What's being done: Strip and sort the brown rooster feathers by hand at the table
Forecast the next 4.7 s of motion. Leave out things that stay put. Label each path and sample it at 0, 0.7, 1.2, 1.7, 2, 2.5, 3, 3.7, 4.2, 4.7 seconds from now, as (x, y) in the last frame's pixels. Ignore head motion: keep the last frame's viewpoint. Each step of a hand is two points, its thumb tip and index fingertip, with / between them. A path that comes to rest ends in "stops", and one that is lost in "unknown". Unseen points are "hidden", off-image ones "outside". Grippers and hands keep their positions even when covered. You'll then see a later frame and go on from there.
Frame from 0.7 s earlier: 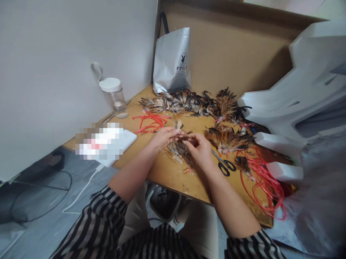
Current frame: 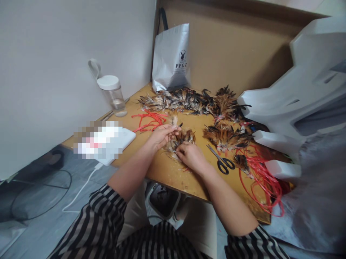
small bunch of light brown feathers: (173, 120) (179, 122) (183, 125) (182, 125) (186, 128) (186, 129) stops
left hand: (176, 128)/(177, 128) (181, 132)/(182, 132) (183, 135)/(181, 138) (183, 134)/(183, 136) (185, 137)/(184, 140) (186, 139)/(184, 142) (185, 138)/(184, 139) (186, 137)/(184, 140) (186, 137)/(184, 139) (187, 139)/(185, 142)
right hand: (178, 151)/(177, 153) (192, 133)/(191, 135) (183, 140)/(183, 142) (187, 138)/(189, 140) stops

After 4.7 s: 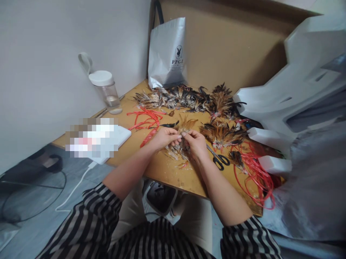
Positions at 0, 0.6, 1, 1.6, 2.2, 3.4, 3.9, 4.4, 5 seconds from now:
small bunch of light brown feathers: (184, 127) (172, 120) (172, 119) (182, 126) (184, 126) (169, 117) (167, 116) (179, 126) (181, 126)
single brown feather: hidden hidden hidden hidden hidden hidden (182, 135) (190, 130) (189, 129)
left hand: (183, 137)/(181, 140) (173, 125)/(173, 129) (174, 126)/(173, 129) (181, 135)/(180, 137) (182, 136)/(180, 140) (172, 124)/(170, 127) (170, 122)/(170, 125) (179, 134)/(179, 135) (179, 134)/(177, 136)
right hand: (183, 133)/(186, 137) (177, 156)/(175, 159) (185, 137)/(185, 139) (184, 133)/(184, 133) (183, 133)/(184, 136) (169, 155)/(170, 156) (179, 142)/(179, 144) (188, 133)/(188, 135) (187, 133)/(187, 134)

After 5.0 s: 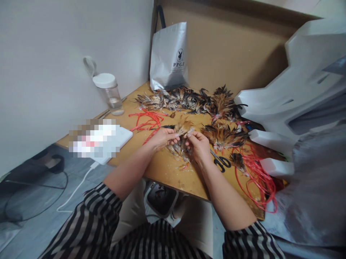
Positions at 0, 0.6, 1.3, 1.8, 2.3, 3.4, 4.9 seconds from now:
small bunch of light brown feathers: (182, 127) (183, 127) (184, 127) (188, 130) (188, 131) (185, 128) (180, 122)
small pile of loose brown feathers: (179, 148) (179, 148) (179, 148) (179, 148) (179, 148) (179, 148) (188, 134)
left hand: (180, 135)/(178, 138) (181, 136)/(181, 137) (183, 136)/(180, 135) (186, 140)/(181, 138) (186, 137)/(185, 142) (183, 138)/(182, 141) (185, 127)/(182, 127)
right hand: (188, 134)/(188, 136) (182, 136)/(182, 137) (184, 135)/(184, 137) (184, 136)/(190, 141) (185, 135)/(190, 141) (181, 137)/(184, 139) (189, 137)/(186, 132)

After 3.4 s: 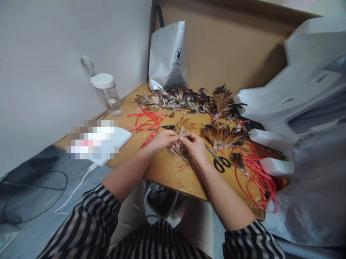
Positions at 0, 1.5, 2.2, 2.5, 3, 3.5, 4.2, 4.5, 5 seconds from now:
small bunch of light brown feathers: (184, 128) (179, 122) (161, 125) (163, 128) (175, 130) (174, 129) (179, 132) (171, 125) (168, 124)
small pile of loose brown feathers: (178, 150) (187, 134) (187, 130) stops
left hand: (182, 138)/(181, 142) (184, 127)/(181, 127) (165, 132)/(166, 131) (167, 135)/(168, 134) (175, 141)/(177, 140) (175, 140)/(175, 140) (178, 142)/(177, 143) (175, 135)/(175, 136) (171, 134)/(171, 134)
right hand: (180, 138)/(183, 139) (188, 137)/(186, 132) (181, 158)/(180, 158) (182, 153)/(181, 154) (181, 137)/(179, 137) (180, 137)/(178, 138) (179, 138)/(179, 140) (185, 135)/(183, 135) (185, 147)/(183, 149)

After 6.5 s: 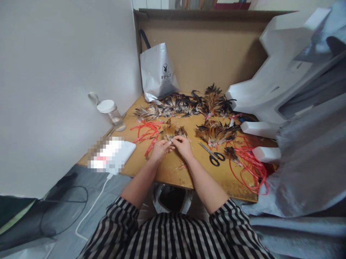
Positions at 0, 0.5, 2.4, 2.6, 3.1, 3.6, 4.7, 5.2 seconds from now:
small bunch of light brown feathers: (169, 132) (156, 132) hidden (169, 133) (169, 133) (170, 133) (164, 135) (166, 135)
left hand: (173, 143)/(173, 144) (162, 137)/(162, 137) unknown
right hand: (172, 139)/(172, 141) (170, 146)/(172, 147) (174, 141)/(174, 142) (175, 139)/(175, 139) (173, 141)/(173, 141) (173, 140)/(173, 142) (176, 138)/(176, 139) (173, 140)/(173, 141)

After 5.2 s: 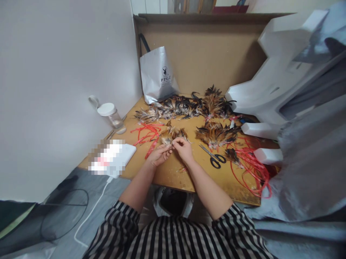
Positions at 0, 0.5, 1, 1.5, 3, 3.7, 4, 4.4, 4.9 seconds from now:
small bunch of light brown feathers: (167, 137) (166, 137) (169, 136) (167, 137) (155, 134) (164, 136) stops
left hand: (170, 147)/(172, 145) (170, 146)/(171, 146) (171, 147)/(173, 147) (172, 146)/(173, 148) (163, 140)/(163, 140) (169, 144)/(170, 144) (169, 144)/(170, 145) stops
right hand: (174, 142)/(173, 144) (174, 142)/(173, 143) (174, 143)/(175, 144) (172, 143)/(172, 143) (173, 149)/(173, 149) (171, 140)/(171, 141) (171, 141)/(170, 142) (175, 138)/(173, 138) (171, 141)/(171, 141)

